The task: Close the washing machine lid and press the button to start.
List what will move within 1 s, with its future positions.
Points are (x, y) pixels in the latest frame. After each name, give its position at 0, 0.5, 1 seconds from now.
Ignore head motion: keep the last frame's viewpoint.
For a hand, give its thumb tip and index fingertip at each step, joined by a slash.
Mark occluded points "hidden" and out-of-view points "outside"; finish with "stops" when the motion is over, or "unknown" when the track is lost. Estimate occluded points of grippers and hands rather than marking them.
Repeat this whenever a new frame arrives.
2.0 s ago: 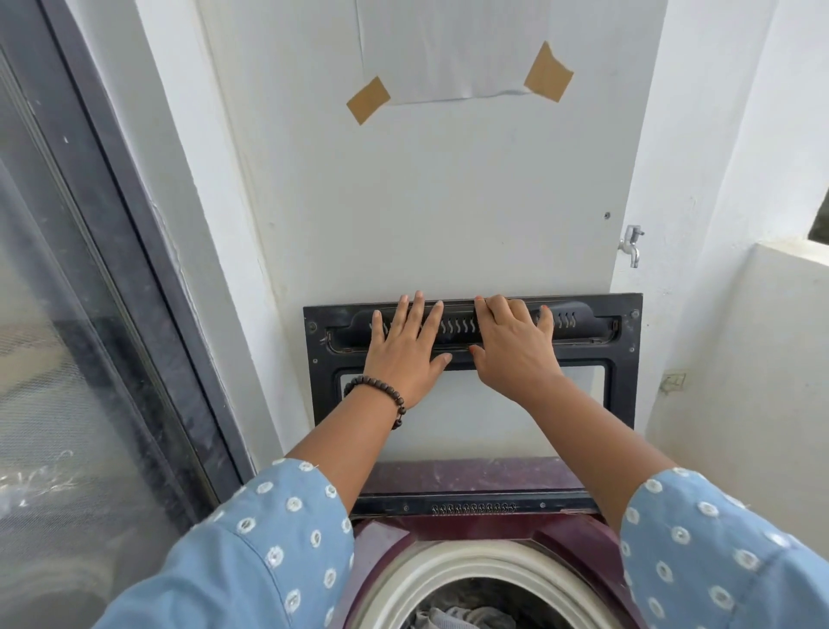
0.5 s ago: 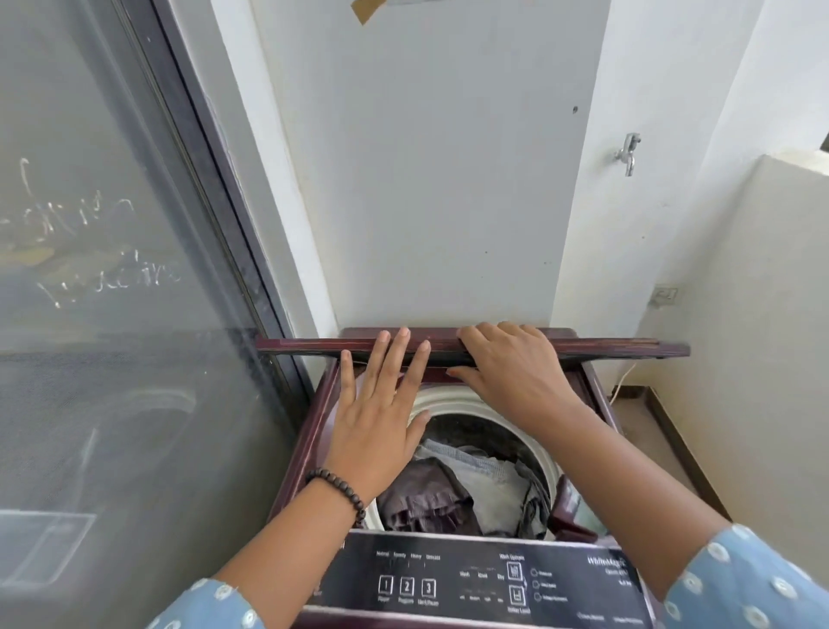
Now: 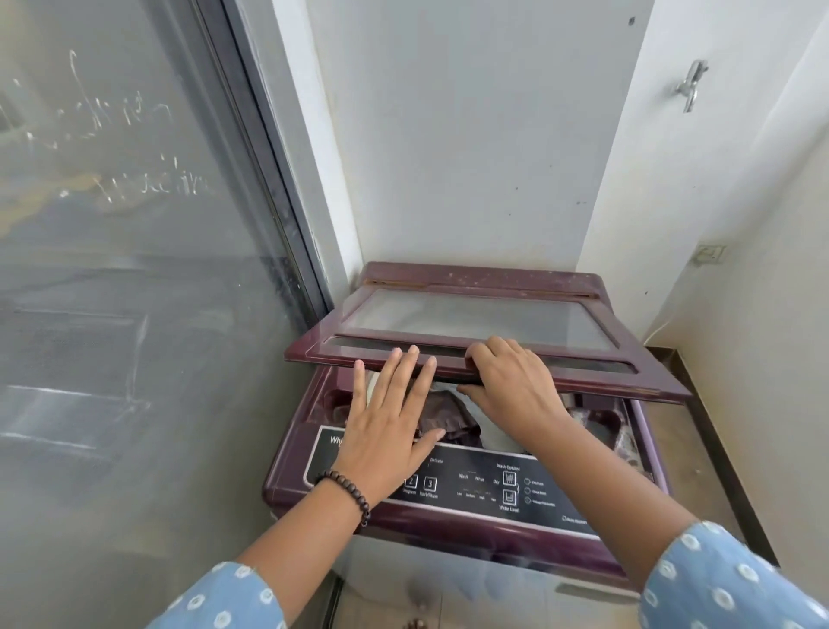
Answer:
maroon washing machine lid with glass window: (482, 335) (475, 362) (475, 364)
left hand: (442, 427)/(424, 358) (467, 469)/(432, 392) (471, 486)/(431, 410)
right hand: (455, 382)/(471, 358) (457, 421)/(470, 418) (467, 445)/(472, 437)

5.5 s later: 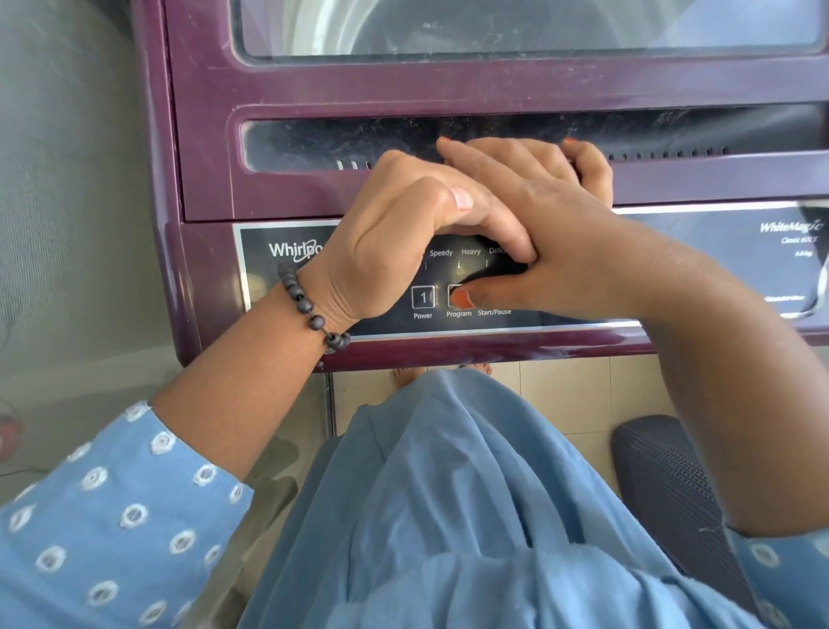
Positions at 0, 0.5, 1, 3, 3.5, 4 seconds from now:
right hand: (450, 299)/(435, 134) (445, 303)/(428, 146) (444, 307)/(436, 148) (589, 239)/(586, 154) (589, 237)/(587, 155) (578, 263)/(573, 122)

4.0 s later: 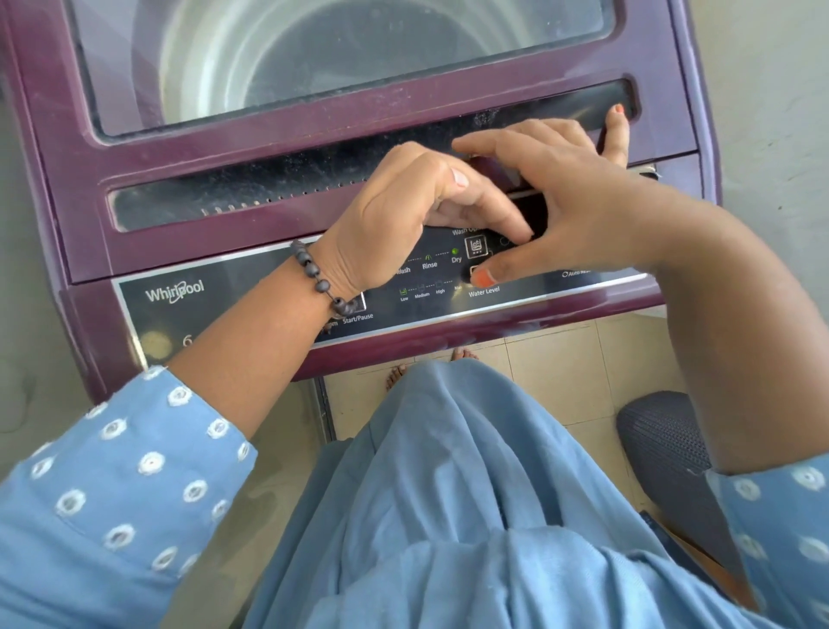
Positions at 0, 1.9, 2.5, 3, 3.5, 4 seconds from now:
right hand: (459, 277)/(448, 146) (413, 305)/(409, 156) (448, 337)/(439, 163) (470, 344)/(447, 158) (445, 317)/(440, 148) (433, 249)/(418, 126)

